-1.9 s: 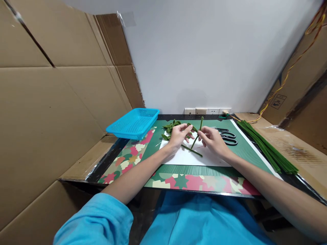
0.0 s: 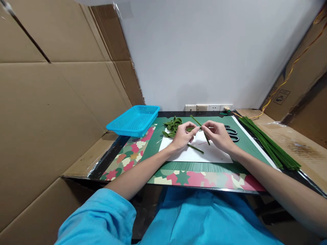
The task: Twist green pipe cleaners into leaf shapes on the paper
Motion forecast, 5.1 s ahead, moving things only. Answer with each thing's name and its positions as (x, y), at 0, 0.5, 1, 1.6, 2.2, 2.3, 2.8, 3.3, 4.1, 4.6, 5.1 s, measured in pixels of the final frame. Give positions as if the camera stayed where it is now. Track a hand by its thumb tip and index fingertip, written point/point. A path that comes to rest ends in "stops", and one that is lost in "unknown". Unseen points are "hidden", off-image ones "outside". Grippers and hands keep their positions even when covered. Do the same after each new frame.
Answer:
green pipe cleaner leaf: (200, 127) (200, 126) (198, 128) (197, 126) (196, 130) (196, 130) (200, 134) (202, 134) (199, 135) stops
left hand: (201, 126)/(197, 130) (201, 128)/(194, 120) (201, 129)/(197, 128) (199, 127)/(197, 128) (200, 126)/(200, 130) (200, 126)/(200, 129) (202, 132)/(201, 133) (202, 133)/(203, 134) (202, 131)/(198, 133) stops
right hand: (200, 127)/(202, 132) (202, 126)/(203, 127) (204, 128)/(200, 130) (204, 127)/(204, 129) (204, 128)/(203, 130) (204, 128)/(202, 130) (204, 128)/(203, 131) (203, 129)/(204, 131) (200, 130)/(199, 134) (199, 131)/(199, 133) (197, 133)/(200, 132)

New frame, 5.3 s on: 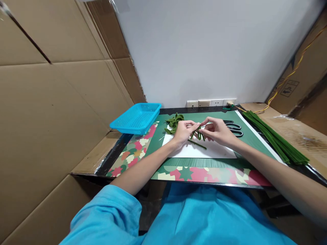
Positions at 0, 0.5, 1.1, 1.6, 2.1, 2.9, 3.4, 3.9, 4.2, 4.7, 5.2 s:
green pipe cleaner leaf: (199, 133) (201, 132) (198, 133) (196, 134) (201, 123) (198, 125) (196, 125) (195, 125) (196, 126) (200, 123) (199, 120)
left hand: (204, 123)/(200, 129) (205, 123)/(203, 128) (202, 125)/(200, 125) (203, 128)/(201, 125) (203, 126)/(201, 122) (203, 128)/(201, 127) (204, 129)/(201, 126) (201, 127)/(201, 127) (202, 129)/(201, 129) (201, 120)/(198, 128) (199, 121)/(197, 123)
right hand: (198, 131)/(202, 128) (201, 126)/(203, 125) (201, 127)/(200, 127) (201, 132)/(199, 130) (204, 126)/(204, 122) (202, 128)/(200, 127) (201, 127)/(198, 130) (201, 126)/(199, 127) (200, 127)/(199, 129) (205, 121)/(204, 121) (203, 123)/(202, 122)

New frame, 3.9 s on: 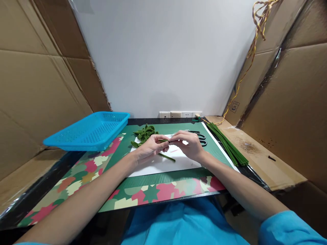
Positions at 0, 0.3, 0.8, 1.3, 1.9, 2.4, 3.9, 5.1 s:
green pipe cleaner leaf: (165, 141) (165, 143) (169, 138) (169, 135) (171, 138) (171, 140) (173, 144) (172, 144)
left hand: (170, 143)/(171, 143) (171, 145)/(171, 145) (170, 136)/(168, 143) (169, 136)/(168, 139) (172, 138)/(172, 140) stops
right hand: (170, 142)/(169, 143) (169, 144)/(168, 145) (174, 137)/(174, 137) (172, 138)/(172, 137) (172, 140)/(171, 138) (173, 142)/(170, 141) (172, 141)/(174, 133) (172, 142)/(173, 139)

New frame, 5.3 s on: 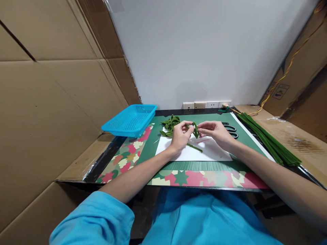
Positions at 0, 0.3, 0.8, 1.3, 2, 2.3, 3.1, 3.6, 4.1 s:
left hand: (197, 126)/(194, 125) (200, 127)/(196, 127) (202, 129)/(199, 133) (202, 129)/(200, 126) (202, 130)/(198, 129) (201, 130)/(197, 129) (199, 126)/(195, 129) (198, 126)/(193, 133) (199, 126)/(194, 132)

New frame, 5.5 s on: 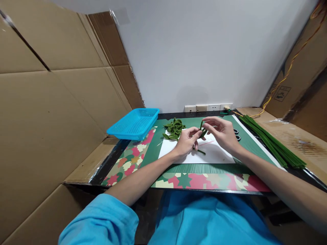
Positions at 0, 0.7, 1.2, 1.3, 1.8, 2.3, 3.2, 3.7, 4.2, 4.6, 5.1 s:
right hand: (205, 125)/(201, 121) (207, 130)/(202, 130) (203, 129)/(203, 130) (202, 130)/(203, 130) (202, 130)/(204, 131) (204, 134)/(206, 137) (204, 133)/(201, 134) (203, 132)/(201, 133) (201, 132)/(203, 134) (202, 131)/(201, 133) (204, 131)/(201, 136)

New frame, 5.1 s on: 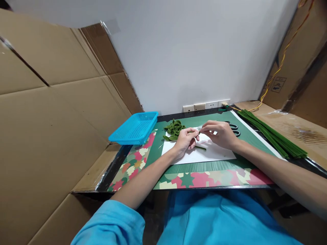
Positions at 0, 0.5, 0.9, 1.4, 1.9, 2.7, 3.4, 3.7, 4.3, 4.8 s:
green pipe cleaner leaf: (199, 131) (198, 132) (199, 131) (198, 130) (198, 130) (198, 131) (198, 134) (195, 134) (196, 134) (196, 139)
left hand: (201, 131)/(198, 135) (202, 132)/(198, 134) (201, 130)/(198, 132) (201, 129)/(199, 131) (200, 129)/(198, 132) (200, 129)/(198, 135) (201, 133)/(198, 137) (203, 134)/(198, 137) (202, 132)/(199, 140) (202, 135)/(196, 143)

